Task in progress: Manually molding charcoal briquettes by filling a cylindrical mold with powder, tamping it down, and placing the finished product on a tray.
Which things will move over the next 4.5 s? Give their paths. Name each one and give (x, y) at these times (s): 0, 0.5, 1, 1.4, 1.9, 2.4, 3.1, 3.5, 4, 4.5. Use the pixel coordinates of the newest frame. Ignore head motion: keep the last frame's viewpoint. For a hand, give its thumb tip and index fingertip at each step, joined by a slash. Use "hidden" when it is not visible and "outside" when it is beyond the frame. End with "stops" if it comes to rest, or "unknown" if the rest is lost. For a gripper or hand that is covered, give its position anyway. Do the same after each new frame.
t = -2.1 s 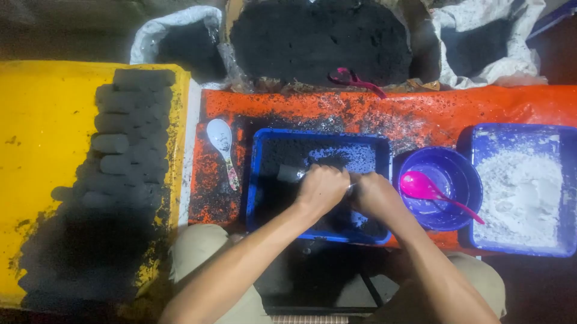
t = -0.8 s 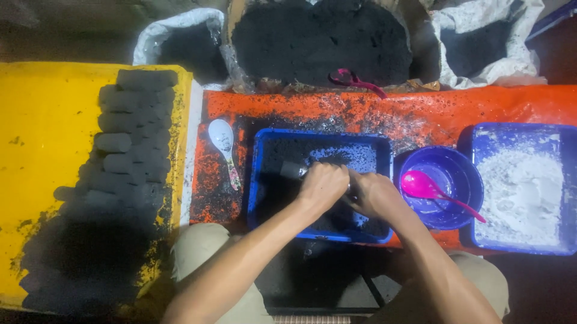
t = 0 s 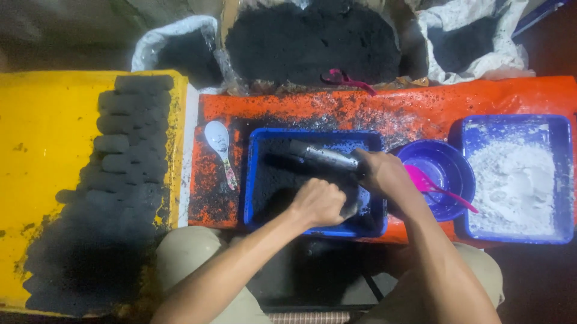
left hand: (341, 210)/(335, 205) (324, 191)/(319, 196) (320, 204)/(312, 204) (310, 196)/(311, 196) (315, 204)/(316, 205) (320, 201)/(322, 195) (333, 206)/(332, 208) (323, 199)/(327, 199) (321, 201)/(330, 191) (324, 194)/(323, 198)

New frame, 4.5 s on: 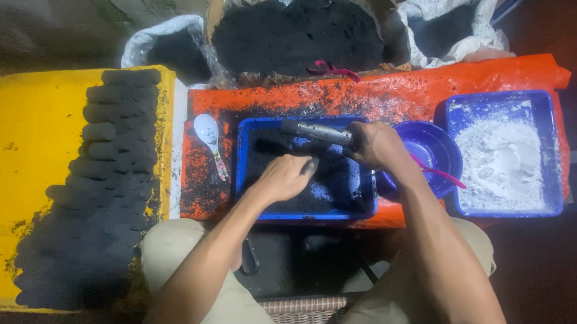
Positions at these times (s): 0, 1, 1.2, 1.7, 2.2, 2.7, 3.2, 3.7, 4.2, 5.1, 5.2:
black cylindrical charcoal briquette: (289, 127) (291, 125) (290, 129) (285, 137) (283, 141) (282, 140) (282, 141) (281, 140) (280, 139) (283, 145) (284, 146)
left hand: (310, 170)/(310, 176) (314, 190)/(297, 180) (283, 171)/(284, 151) (279, 161)/(289, 124) (271, 159)/(287, 132) (272, 160)/(286, 131) (272, 159)/(288, 133) (269, 158)/(285, 132) (266, 159)/(281, 132) (270, 161)/(293, 139) (271, 161)/(293, 139)

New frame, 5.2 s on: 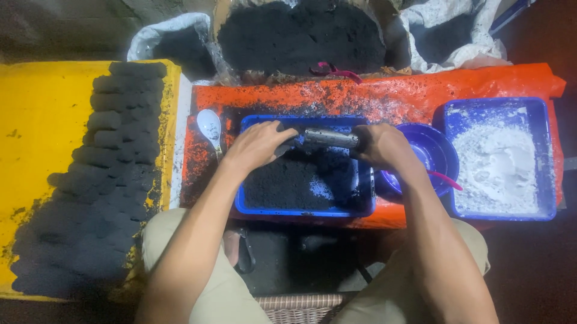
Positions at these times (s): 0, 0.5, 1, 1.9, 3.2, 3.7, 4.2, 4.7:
metal tube mold: (331, 138) (333, 138) (334, 137) (332, 139) (334, 170) (331, 169) stops
dark tamping rod: (362, 140) (363, 141) (364, 141) (364, 144) (366, 176) (363, 174) stops
black cylindrical charcoal briquette: (284, 140) (282, 145) (282, 146) (250, 123) outside (16, 254) (20, 246) (23, 252)
left hand: (271, 155)/(293, 135) (273, 159)/(292, 138) (284, 156)/(290, 138) (256, 131)/(246, 104) outside (43, 254)/(26, 246) (45, 248)/(20, 237) (37, 264)/(38, 249)
right hand: (350, 157)/(352, 139) (355, 158)/(353, 136) (355, 161)/(353, 137) (352, 165)/(352, 139) (357, 189)/(358, 172) stops

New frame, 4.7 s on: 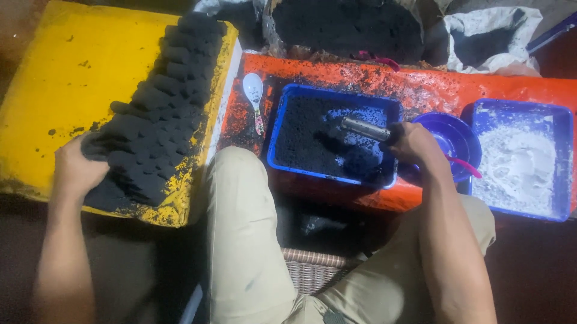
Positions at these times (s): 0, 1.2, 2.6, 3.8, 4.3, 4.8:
dark tamping rod: (394, 136) (394, 134) (393, 133) (389, 131) (391, 129) (386, 126)
black cylindrical charcoal briquette: (96, 147) (87, 180) (92, 149) (103, 143) (105, 140) (107, 139)
left hand: (105, 160)/(105, 149) (102, 184)/(94, 168) (96, 161)/(94, 138) (100, 162)/(98, 133) (107, 158)/(100, 133) unknown
right hand: (386, 146)/(388, 136) (384, 144)/(387, 137) (387, 144)/(387, 133) (383, 140)/(386, 136) (384, 140)/(385, 134) (382, 141)/(379, 127)

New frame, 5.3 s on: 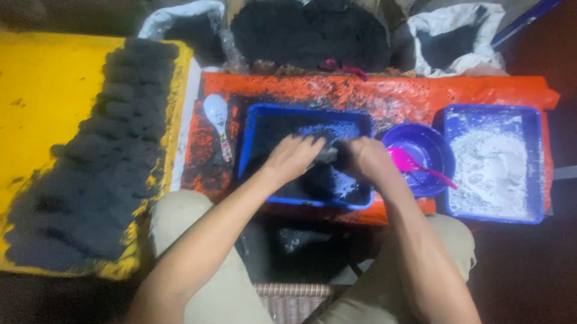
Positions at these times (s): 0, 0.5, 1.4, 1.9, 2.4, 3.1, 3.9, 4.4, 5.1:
metal tube mold: (317, 153) (290, 131) (260, 112) (290, 116) (293, 114) (296, 113) (319, 138) stops
dark tamping rod: (344, 156) (345, 135) (381, 100) (360, 125) (342, 143) (340, 135) (337, 124) stops
left hand: (303, 167)/(323, 140) (277, 143)/(295, 125) (258, 126)/(264, 115) (283, 131)/(290, 106) (288, 127)/(290, 106) (297, 122)/(295, 106) (315, 139)/(325, 118) (309, 140)/(322, 131) (305, 142)/(316, 130)
right hand: (340, 165)/(339, 153) (359, 152)/(354, 143) (395, 123)/(392, 107) (375, 140)/(374, 132) (347, 152)/(353, 143) (326, 162)/(322, 156) (320, 144)/(317, 128) (319, 141)/(316, 124) (317, 146)/(316, 129)

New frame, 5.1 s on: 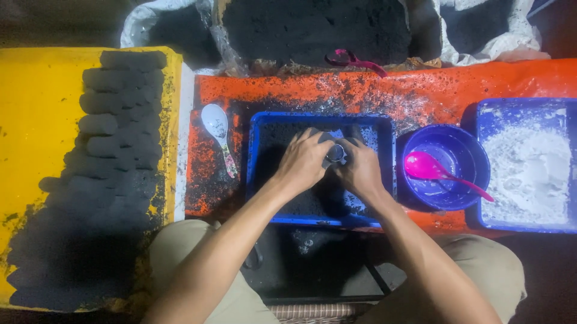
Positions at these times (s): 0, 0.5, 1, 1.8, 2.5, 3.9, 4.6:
left hand: (321, 161)/(333, 146) (322, 159)/(332, 148) (331, 162)/(337, 154) (310, 152)/(314, 132) (307, 167)/(301, 149) (288, 159)/(295, 136) (316, 155)/(329, 126)

